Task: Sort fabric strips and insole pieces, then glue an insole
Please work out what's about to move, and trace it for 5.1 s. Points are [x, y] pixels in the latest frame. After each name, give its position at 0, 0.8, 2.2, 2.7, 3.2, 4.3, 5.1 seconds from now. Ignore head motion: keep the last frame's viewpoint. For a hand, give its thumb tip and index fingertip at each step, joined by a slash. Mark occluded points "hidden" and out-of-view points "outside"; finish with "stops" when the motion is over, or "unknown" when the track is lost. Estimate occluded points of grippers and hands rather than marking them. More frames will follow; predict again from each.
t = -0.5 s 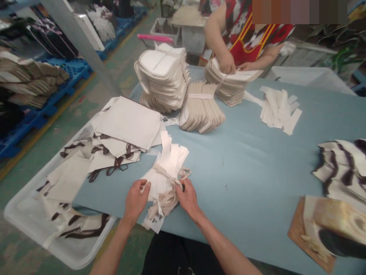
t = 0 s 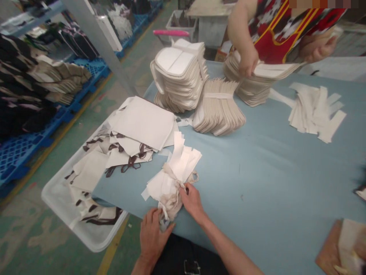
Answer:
bundle of white strips with beige tie: [173, 177] [164, 177] [161, 170] [161, 170] [161, 170] [135, 164] [131, 165]
pile of cream panels with dark trim: [140, 128] [140, 128] [127, 134] [99, 149] stops
left hand: [168, 219]/[160, 211] [125, 194]/[127, 194] [119, 157]/[117, 160] [102, 161]/[103, 161] unknown
right hand: [182, 188]/[181, 192] [167, 185]/[168, 190] [138, 141]/[147, 138] [111, 151]/[115, 146] [180, 176]/[182, 178] [145, 170]/[146, 167] [128, 198]/[129, 202]

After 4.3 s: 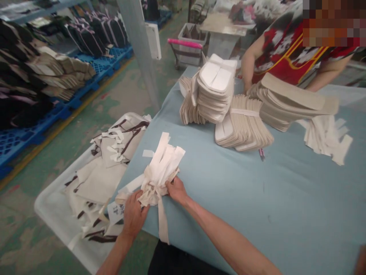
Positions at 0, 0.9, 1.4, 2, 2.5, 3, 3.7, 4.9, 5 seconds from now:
bundle of white strips with beige tie: [157, 176] [155, 177] [150, 180] [150, 173] [153, 164] [152, 162] [154, 166] [151, 167] [150, 170]
left hand: [147, 202]/[147, 194] [136, 202]/[136, 190] [131, 198]/[132, 197] [141, 171]/[143, 164] [149, 179]/[145, 167] [149, 180]/[147, 168] [148, 180]/[145, 169] [147, 172]/[141, 168] [145, 175]/[143, 172]
right hand: [166, 183]/[166, 179] [151, 216]/[151, 221] [161, 194]/[160, 190] [145, 167]/[152, 172] [158, 114]/[159, 114] [170, 107]/[168, 108] [168, 154]/[168, 155] [144, 144]/[148, 144] [144, 150]/[149, 148]

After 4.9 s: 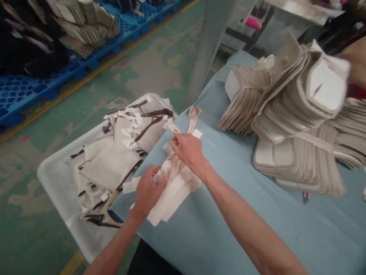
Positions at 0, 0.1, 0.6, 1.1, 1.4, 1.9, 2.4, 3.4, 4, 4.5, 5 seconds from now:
thin white fabric strip: [167, 148] [167, 148] [167, 148] [170, 150] [179, 138] [241, 237] [179, 251] [166, 207] [171, 205] [169, 205] [168, 207]
pair of white fabric strips: hidden hidden hidden hidden hidden hidden hidden [153, 175] [155, 172] [148, 174] [135, 174]
left hand: [164, 177]/[158, 168] [161, 179]/[159, 173] [158, 185]/[159, 180] [150, 177]/[148, 184] [153, 178]/[150, 184] [138, 166]/[148, 172] [140, 187]/[145, 182] [154, 180]/[150, 171] [143, 176]/[143, 177] [131, 180]/[130, 181] [107, 187]/[106, 187]
right hand: [170, 143]/[173, 142] [167, 147]/[172, 147] [171, 144]/[176, 146] [172, 148]/[173, 152] [182, 133]/[182, 137] [254, 168]/[268, 186] [171, 210]/[174, 196] [165, 170]/[167, 174] [176, 170]/[179, 178] [173, 171]/[176, 177] [171, 173]/[172, 178]

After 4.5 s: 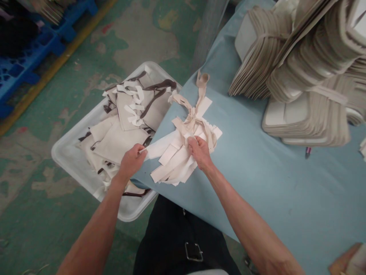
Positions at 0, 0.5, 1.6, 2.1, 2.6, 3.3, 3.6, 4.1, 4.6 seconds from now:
thin white fabric strip: [186, 168] [185, 169] [226, 203] [232, 181] stops
pair of white fabric strips: [161, 145] [149, 146] [205, 198] [220, 175] stops
small stack of white fabric strips: hidden hidden [162, 151] [162, 151] [162, 151] [160, 150] [159, 150] [148, 165] [179, 189]
left hand: [146, 151]/[145, 153] [126, 157]/[125, 159] [237, 177]/[230, 174] [231, 153]/[226, 146] [171, 174]/[165, 168] [153, 152]/[151, 148] [158, 155]/[153, 149] [142, 170]/[138, 179] unknown
right hand: [188, 136]/[189, 143] [186, 139]/[187, 145] [249, 180]/[239, 183] [265, 173]/[261, 165] [209, 172]/[206, 165] [177, 167]/[174, 161] [177, 167]/[174, 161] [177, 167]/[174, 161] [190, 190]/[186, 198]

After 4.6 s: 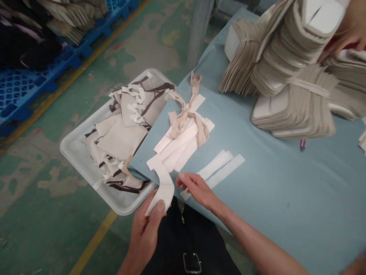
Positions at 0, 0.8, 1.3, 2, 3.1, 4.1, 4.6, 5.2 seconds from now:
small stack of white fabric strips: [166, 167] [228, 214] [236, 191] [269, 207] [219, 186] [200, 148] [206, 155] [200, 144]
right hand: [179, 171]/[176, 182] [223, 214]/[240, 225] unknown

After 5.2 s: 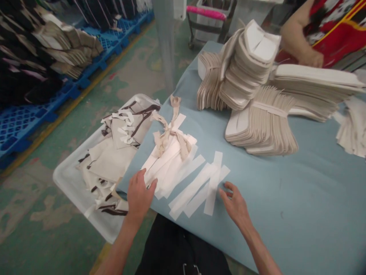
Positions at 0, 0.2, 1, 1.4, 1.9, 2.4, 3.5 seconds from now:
small stack of white fabric strips: hidden hidden [165, 161] [165, 158] [162, 159] [152, 173] [234, 226]
left hand: [155, 179]/[147, 171] [150, 175]/[150, 174] [157, 173]/[153, 165] [157, 170]/[154, 166] [151, 170]/[153, 165] [152, 177]/[152, 183] [246, 231]/[239, 238]
right hand: [220, 188]/[224, 184] [216, 188]/[221, 182] [163, 177]/[166, 181] [163, 177]/[166, 181] [171, 184]/[173, 187] [157, 183]/[158, 183] [242, 211]/[234, 220]

